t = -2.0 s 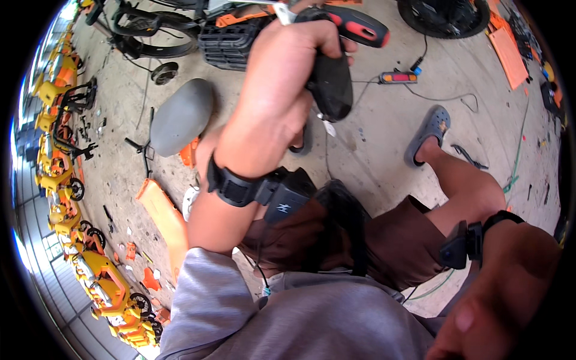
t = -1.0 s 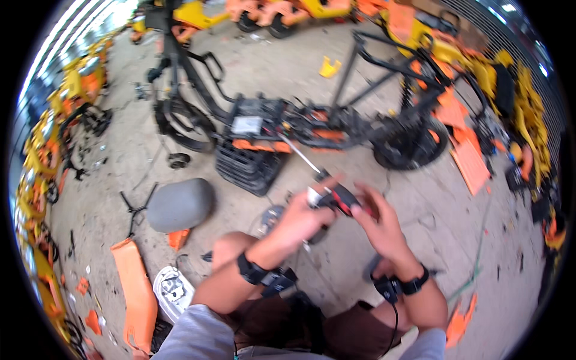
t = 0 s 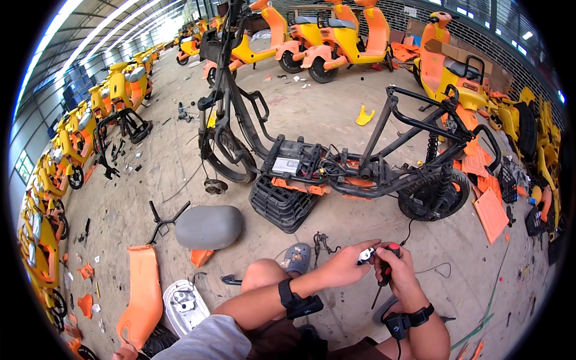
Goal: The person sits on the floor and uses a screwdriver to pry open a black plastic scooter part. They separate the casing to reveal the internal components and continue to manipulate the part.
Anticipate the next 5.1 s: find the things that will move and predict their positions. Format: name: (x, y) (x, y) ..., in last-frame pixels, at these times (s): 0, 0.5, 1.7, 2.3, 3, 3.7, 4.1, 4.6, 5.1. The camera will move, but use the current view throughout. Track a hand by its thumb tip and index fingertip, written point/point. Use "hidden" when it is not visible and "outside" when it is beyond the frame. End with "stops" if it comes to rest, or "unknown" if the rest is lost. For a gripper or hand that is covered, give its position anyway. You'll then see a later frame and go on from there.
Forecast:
black oval plastic scooter part: (367, 257) (367, 258) (343, 251) (344, 249) (343, 247) (344, 248) (356, 257) (355, 249) (355, 251)
black and red screwdriver: (386, 270) (388, 270) (375, 249) (375, 247) (374, 246) (371, 246) (385, 282) stops
left hand: (364, 264)/(379, 237) (364, 266)/(378, 241) (346, 258)/(362, 244) (345, 257)/(362, 244) (343, 256)/(361, 242) (346, 256)/(362, 243) (354, 264)/(372, 251) (354, 260)/(373, 246) (361, 259)/(371, 250)
right hand: (380, 249)/(376, 251) (376, 255)/(375, 257) (364, 254)/(362, 254) (367, 254)/(364, 256) (364, 253)/(362, 255) (364, 255)/(365, 253) (371, 258)/(369, 262) (371, 263)/(369, 266) (376, 256)/(373, 261)

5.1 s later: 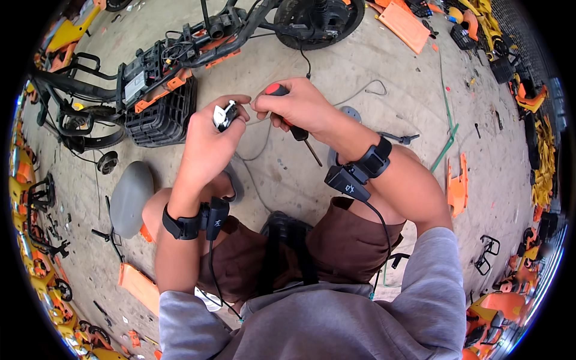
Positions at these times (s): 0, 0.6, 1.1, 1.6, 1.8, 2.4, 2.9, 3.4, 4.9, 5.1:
black oval plastic scooter part: (226, 115) (233, 116) (205, 138) (212, 129) (214, 127) (215, 123) (210, 120) stops
black and red screwdriver: (295, 129) (292, 145) (303, 191) (296, 126) (295, 70) (286, 111) (282, 104) (278, 95) (280, 85) (281, 84)
left hand: (241, 120)/(248, 102) (243, 116)/(243, 99) (197, 97)/(212, 107) (185, 80)/(218, 94) (180, 82)/(215, 95) (179, 89)/(213, 92) (174, 88)/(206, 93) (177, 92)/(203, 99) (178, 92)/(199, 101) (178, 91)/(198, 100)
right hand: (256, 104)/(260, 112) (275, 129)/(279, 135) (295, 173)/(296, 178) (290, 110)/(299, 118) (299, 48)/(301, 57) (313, 157)/(319, 104) (296, 121)/(308, 83) (304, 105)/(311, 73) (310, 88)/(318, 52) (312, 83)/(326, 39)

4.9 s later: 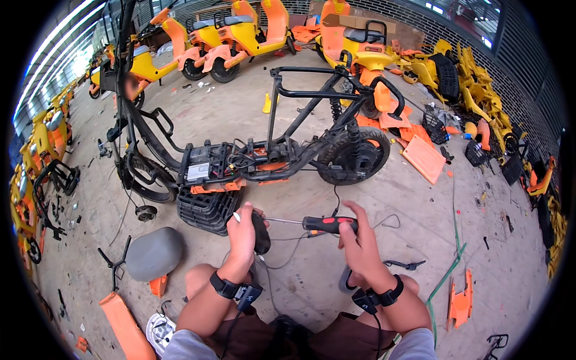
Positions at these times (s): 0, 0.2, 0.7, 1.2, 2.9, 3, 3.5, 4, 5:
black oval plastic scooter part: (260, 234) (261, 232) (260, 233) (261, 232) (258, 230) (264, 232) (286, 248) stops
black and red screwdriver: (320, 223) (321, 224) (321, 226) (321, 229) (340, 230) (340, 231) (316, 247) stops
left hand: (247, 202)/(259, 214) (247, 202)/(259, 213) (247, 202)/(260, 212) (246, 201)/(260, 211) (242, 200)/(260, 211) (250, 202)/(266, 213) (287, 215)/(297, 230) (299, 221)/(305, 233) (298, 218)/(304, 231)
right hand: (338, 229)/(347, 204) (340, 227)/(354, 199) (337, 232)/(364, 195) (339, 234)/(356, 204) (345, 233)/(366, 207) (337, 227)/(349, 205) (304, 244)/(303, 235) (307, 244)/(309, 240) (308, 243)/(308, 239)

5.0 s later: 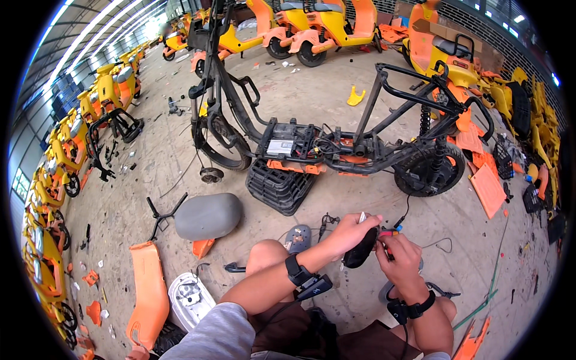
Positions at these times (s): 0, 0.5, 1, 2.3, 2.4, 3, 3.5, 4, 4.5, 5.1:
black oval plastic scooter part: (361, 247) (357, 247) (355, 245) (352, 242) (352, 241) (346, 240) (350, 241) (349, 240) (353, 239) (361, 246)
black and red screwdriver: (388, 253) (382, 250) (378, 250) (375, 248) (378, 248) (375, 246) (376, 247) (377, 247) (366, 310) (393, 311)
left hand: (379, 216)/(380, 231) (373, 215)/(375, 230) (367, 214)/(369, 230) (368, 211)/(367, 225) (370, 208)/(370, 224) (362, 206)/(359, 223) (365, 206)/(365, 224) (364, 205)/(363, 222) (369, 211)/(365, 227) (381, 217)/(371, 235)
right hand: (380, 243)/(383, 239) (376, 246)/(380, 242) (371, 245)/(377, 242) (366, 244)/(374, 243) (368, 241)/(374, 241) (364, 242)/(367, 238) (368, 241)/(371, 237) (369, 241)/(372, 238) (318, 355)/(324, 345) (346, 357)/(363, 349)

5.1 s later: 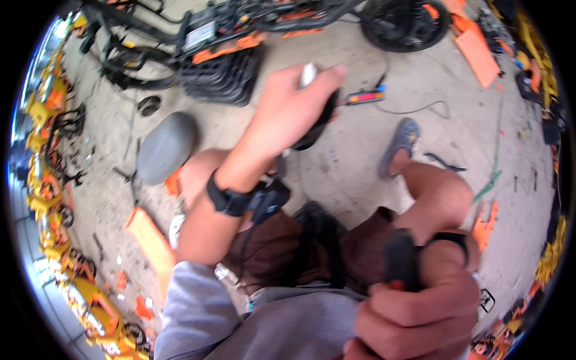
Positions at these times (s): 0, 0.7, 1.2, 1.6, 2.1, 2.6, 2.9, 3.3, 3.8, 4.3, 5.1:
black oval plastic scooter part: (320, 121) (300, 109) (292, 112) (294, 102) (284, 96) (279, 93) (275, 93) (265, 91) (261, 90) (254, 88) (246, 83)
black and red screwdriver: (400, 256) (363, 111) (348, 170) (363, 155) (404, 64) (413, 109) (398, 108) (378, 112) (375, 106) (374, 101) (372, 97)
left hand: (338, 69)/(331, 101) (306, 49)/(315, 75) (296, 53)/(305, 74) (285, 41)/(303, 65) (257, 49)/(283, 58) (244, 48)/(274, 55) (238, 51)/(268, 57) (229, 52)/(259, 57) (223, 54)/(253, 56) (211, 56)/(242, 56) (195, 62)/(225, 55)
right hand: outside/(348, 345) (346, 109)/(350, 102) (341, 171)/(343, 169) (355, 143)/(361, 129) (424, 48)/(433, 25) (450, 163)/(488, 119) (431, 165)/(467, 118) (408, 166)/(438, 120) (401, 134)/(434, 95) (393, 136)/(428, 85) (393, 138)/(420, 84)

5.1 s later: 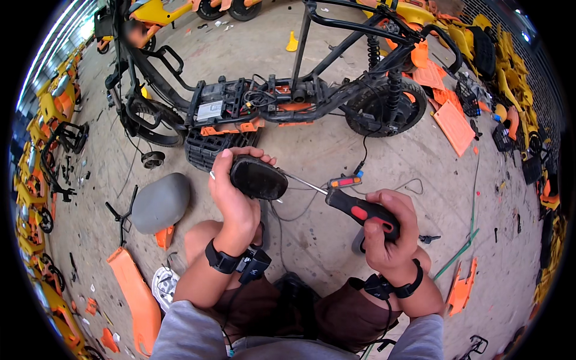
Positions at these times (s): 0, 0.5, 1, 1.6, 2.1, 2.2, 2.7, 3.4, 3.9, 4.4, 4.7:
black and red screwdriver: (347, 203) (347, 196) (348, 194) (348, 194) (350, 193) (348, 192) (352, 191) (353, 188) (357, 193) (360, 193) (372, 201)
left hand: (223, 151)/(246, 150) (214, 158)/(240, 153) (209, 160)/(236, 155) (208, 160)/(233, 155) (209, 160)/(233, 156) (209, 161)/(233, 157) (215, 160)/(235, 156) (211, 160)/(236, 157) (211, 160)/(237, 157) (215, 160)/(240, 157) (216, 160)/(241, 159)
right hand: (359, 231)/(380, 196) (369, 219)/(389, 186) (372, 214)/(389, 181) (375, 215)/(390, 181) (371, 215)/(394, 178) (372, 217)/(393, 176) (374, 218)/(399, 177) (372, 215)/(405, 171) (384, 211)/(411, 178) (388, 211)/(414, 180) (379, 204)/(407, 177)

